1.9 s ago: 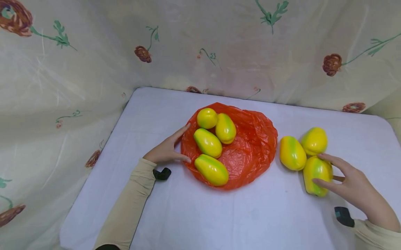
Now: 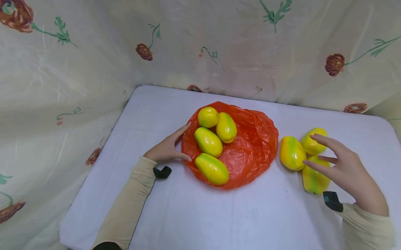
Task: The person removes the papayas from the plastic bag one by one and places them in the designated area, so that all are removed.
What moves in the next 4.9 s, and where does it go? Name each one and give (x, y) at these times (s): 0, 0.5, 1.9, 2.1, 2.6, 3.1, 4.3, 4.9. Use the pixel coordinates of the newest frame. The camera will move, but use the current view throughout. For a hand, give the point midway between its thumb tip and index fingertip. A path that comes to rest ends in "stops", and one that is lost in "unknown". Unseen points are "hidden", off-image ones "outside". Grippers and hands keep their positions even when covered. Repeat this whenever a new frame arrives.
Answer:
right hand: (303, 147) (282, 143) (238, 133) (235, 132) (228, 129) (224, 126) (222, 127) (225, 126)

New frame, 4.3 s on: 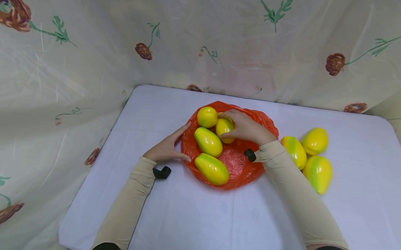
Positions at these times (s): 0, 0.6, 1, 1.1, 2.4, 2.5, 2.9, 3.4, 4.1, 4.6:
yellow-green papaya: (226, 128) (228, 127) (234, 124) (237, 124) (274, 116) (276, 115) (286, 117) (291, 120) (293, 123) (293, 124)
right hand: (221, 127) (225, 126) (230, 125) unknown

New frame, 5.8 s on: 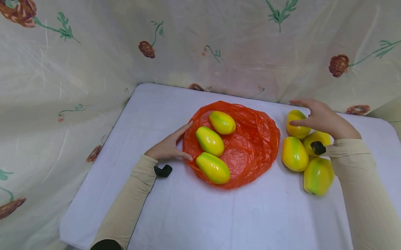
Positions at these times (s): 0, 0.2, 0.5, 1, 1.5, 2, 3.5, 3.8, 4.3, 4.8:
right hand: (286, 115) (282, 112) (273, 111) (257, 114) (238, 119) (227, 121) (216, 125) (215, 124) (218, 124) (223, 125)

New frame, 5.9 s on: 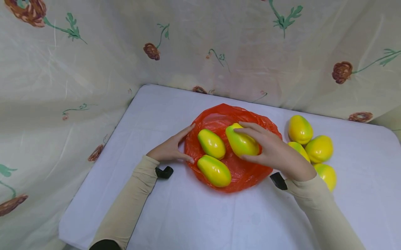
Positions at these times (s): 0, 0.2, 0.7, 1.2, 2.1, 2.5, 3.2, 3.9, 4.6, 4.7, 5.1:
yellow-green papaya: (242, 141) (246, 144) (256, 152) (267, 160) (284, 177) (285, 177) (285, 178) (285, 179) (284, 179) (284, 179) (282, 185)
right hand: (238, 143) (242, 146) (250, 154) (259, 161) (274, 177) (275, 179) (275, 181) (274, 182) (275, 180) (275, 179) (275, 175)

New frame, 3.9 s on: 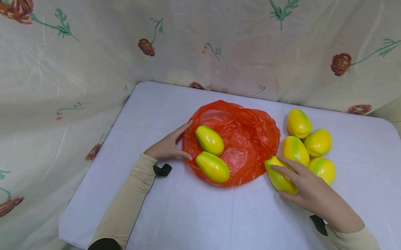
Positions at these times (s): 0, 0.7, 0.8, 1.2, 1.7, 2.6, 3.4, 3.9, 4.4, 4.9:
yellow-green papaya: (282, 176) (280, 176) (279, 176) (277, 182) stops
right hand: (273, 178) (273, 176) (273, 175) (273, 171) (267, 166) (249, 153) (232, 147) (221, 143) (213, 143) (208, 142)

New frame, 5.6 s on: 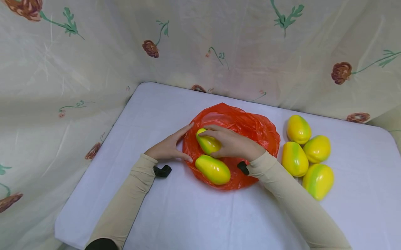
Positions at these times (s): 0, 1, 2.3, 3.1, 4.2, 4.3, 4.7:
yellow-green papaya: (210, 142) (216, 141) (251, 137) (284, 137) (321, 144) (324, 145) (339, 148)
right hand: (209, 144) (215, 143) (248, 138) (280, 138) (316, 142) (319, 143) (335, 143)

